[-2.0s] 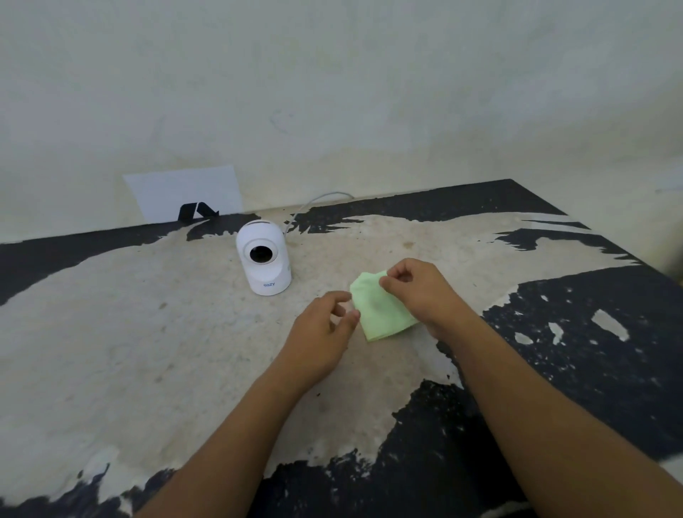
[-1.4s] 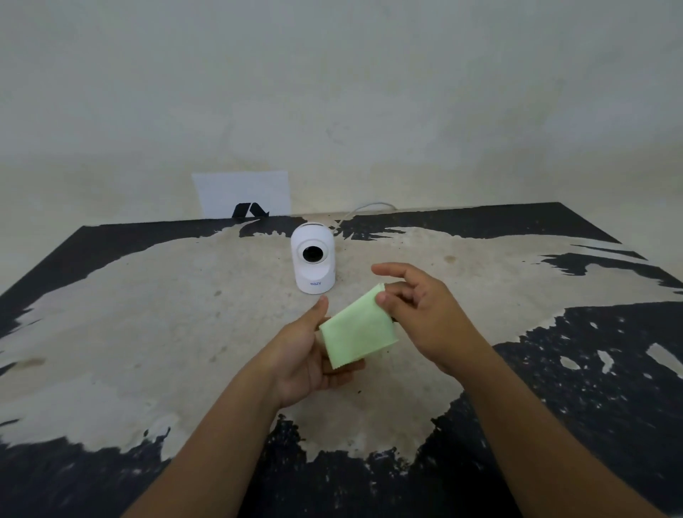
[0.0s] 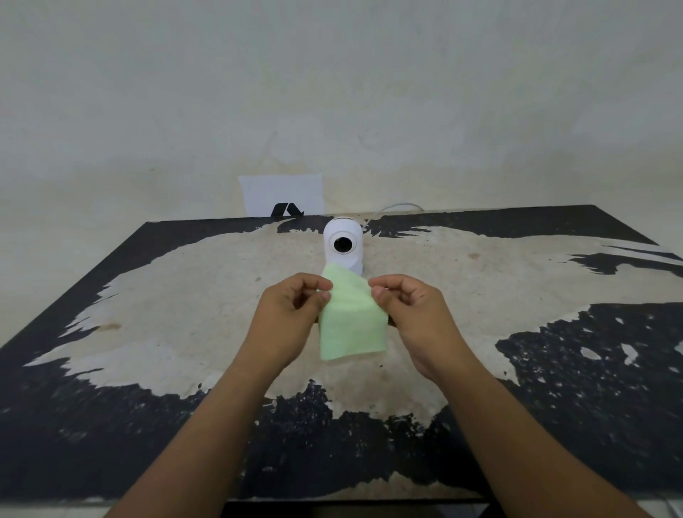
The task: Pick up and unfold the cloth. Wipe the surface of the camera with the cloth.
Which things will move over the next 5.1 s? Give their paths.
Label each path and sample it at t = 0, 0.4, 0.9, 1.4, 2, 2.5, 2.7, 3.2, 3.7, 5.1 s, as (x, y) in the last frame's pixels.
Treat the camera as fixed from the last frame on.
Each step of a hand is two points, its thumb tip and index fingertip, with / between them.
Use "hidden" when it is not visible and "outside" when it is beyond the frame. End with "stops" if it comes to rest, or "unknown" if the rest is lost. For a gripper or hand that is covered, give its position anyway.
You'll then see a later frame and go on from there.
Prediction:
light green cloth: (352, 315) (351, 318) (357, 285) (372, 249) (360, 254) (359, 236) (359, 253) (362, 251) (354, 278) (320, 233)
left hand: (325, 294)/(334, 289) (327, 296)/(334, 290) (337, 262)/(341, 270) (347, 279)/(324, 243) (349, 269)/(327, 243) (349, 270)/(327, 244) (346, 270)/(327, 244) (350, 272)/(328, 245) (341, 272)/(327, 243) (325, 242)/(335, 224)
right hand: (372, 291)/(365, 286) (361, 312)/(365, 293) (354, 281)/(350, 275) (375, 250)/(367, 240) (336, 235)/(353, 240) (341, 228)/(357, 223) (337, 238)/(354, 236) (340, 242)/(348, 239) (366, 271)/(352, 272) (353, 227)/(356, 224)

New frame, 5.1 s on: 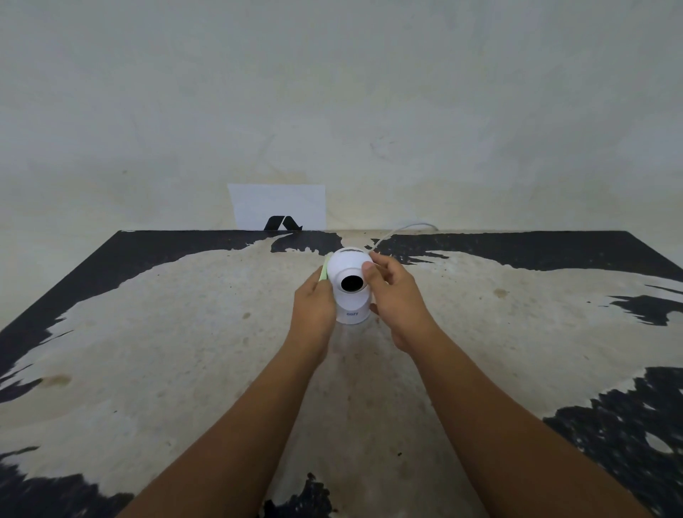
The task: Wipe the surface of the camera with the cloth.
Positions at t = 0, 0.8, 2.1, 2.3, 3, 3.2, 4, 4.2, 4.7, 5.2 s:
light green cloth: (324, 269) (326, 287) (346, 307) (352, 298) (332, 251) (334, 255) (352, 244) (341, 252) (367, 290) (390, 324)
left hand: (330, 282)/(343, 257) (334, 293)/(351, 282) (341, 286)/(355, 281) (346, 269)/(349, 266) (364, 312)/(333, 280) (361, 309)/(330, 277) (360, 307)/(331, 274) (347, 301)/(332, 279) (360, 310)/(330, 275) (337, 311)/(321, 275)
right hand: (365, 262)/(366, 255) (366, 263)/(367, 255) (368, 276)/(368, 259) (357, 286)/(358, 277) (329, 260)/(332, 253) (324, 259)/(331, 247) (331, 251)/(351, 242) (309, 278)/(333, 248) (354, 239)/(354, 260) (388, 312)/(384, 324)

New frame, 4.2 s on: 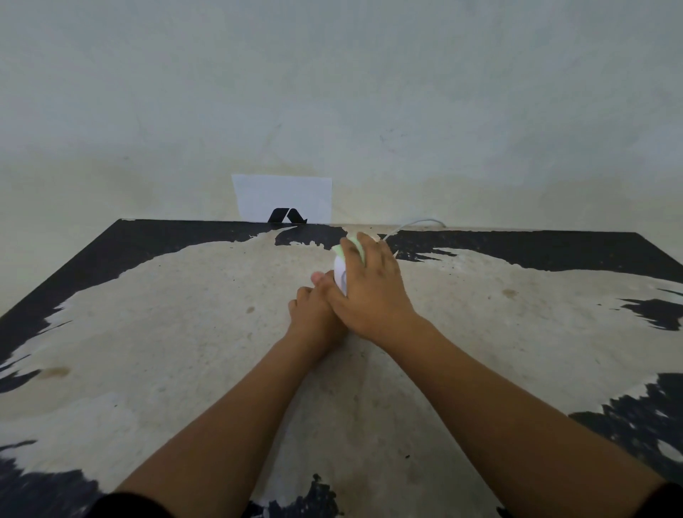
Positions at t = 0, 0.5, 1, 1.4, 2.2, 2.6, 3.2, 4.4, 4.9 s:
light green cloth: (350, 248) (376, 287) (398, 322) (361, 318) (345, 299) (376, 305) (348, 307) (354, 321) (332, 319)
left hand: (353, 298)/(338, 274) (367, 308)/(337, 270) (344, 308)/(328, 270) (358, 310)/(355, 299) (345, 290)/(335, 284) (384, 288)/(340, 276) (346, 294)/(338, 281) (358, 316)/(340, 276) (338, 257)/(343, 285)
right hand: (317, 274)/(342, 243) (364, 235)/(362, 256) (396, 311)/(392, 322) (373, 299)/(365, 298) (373, 248)/(368, 247) (373, 249)/(369, 247) (372, 249)/(367, 247) (362, 319)/(375, 244) (340, 308)/(378, 247)

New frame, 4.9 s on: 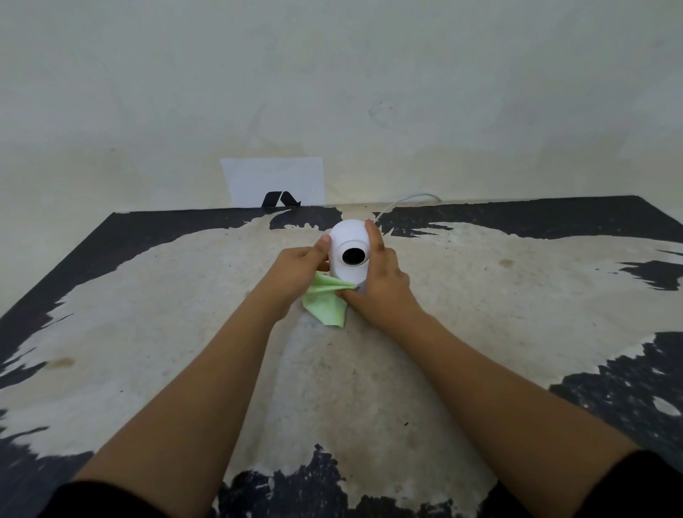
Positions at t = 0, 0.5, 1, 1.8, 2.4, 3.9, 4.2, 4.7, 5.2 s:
light green cloth: (328, 298) (331, 303) (349, 303) (366, 295) (354, 281) (347, 256) (357, 279) (363, 258) (349, 282)
left hand: (330, 235)/(337, 263) (330, 236)/(334, 260) (329, 235)/(332, 260) (328, 238)/(332, 255) (348, 277)/(346, 266) (349, 250)/(338, 230) (358, 265)/(336, 228) (358, 247)/(337, 227) (341, 269)/(329, 256)
right hand: (335, 287)/(370, 223) (339, 287)/(372, 223) (373, 281)/(369, 219) (387, 272)/(375, 229) (349, 263)/(348, 264) (367, 225)/(359, 219) stops

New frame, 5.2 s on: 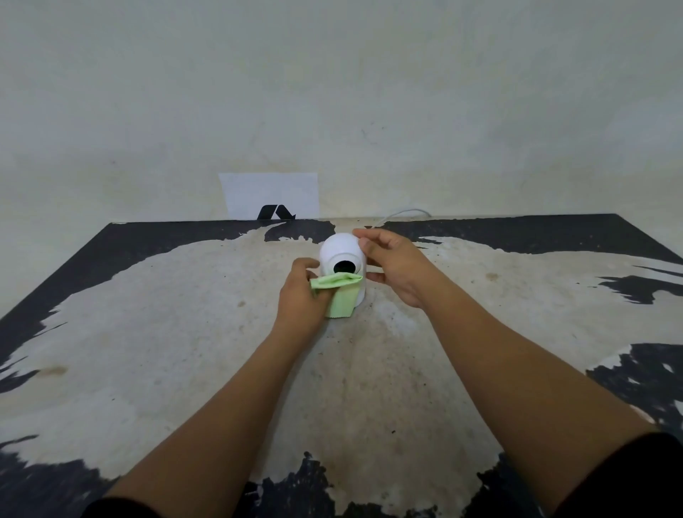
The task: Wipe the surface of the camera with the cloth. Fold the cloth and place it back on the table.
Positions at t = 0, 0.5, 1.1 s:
light green cloth: (340, 293) (363, 318) (431, 345)
left hand: (333, 281)/(321, 267) (368, 323)/(360, 318) (407, 328)/(417, 339)
right hand: (360, 241)/(351, 233) (381, 300)/(375, 318) (446, 324)/(439, 328)

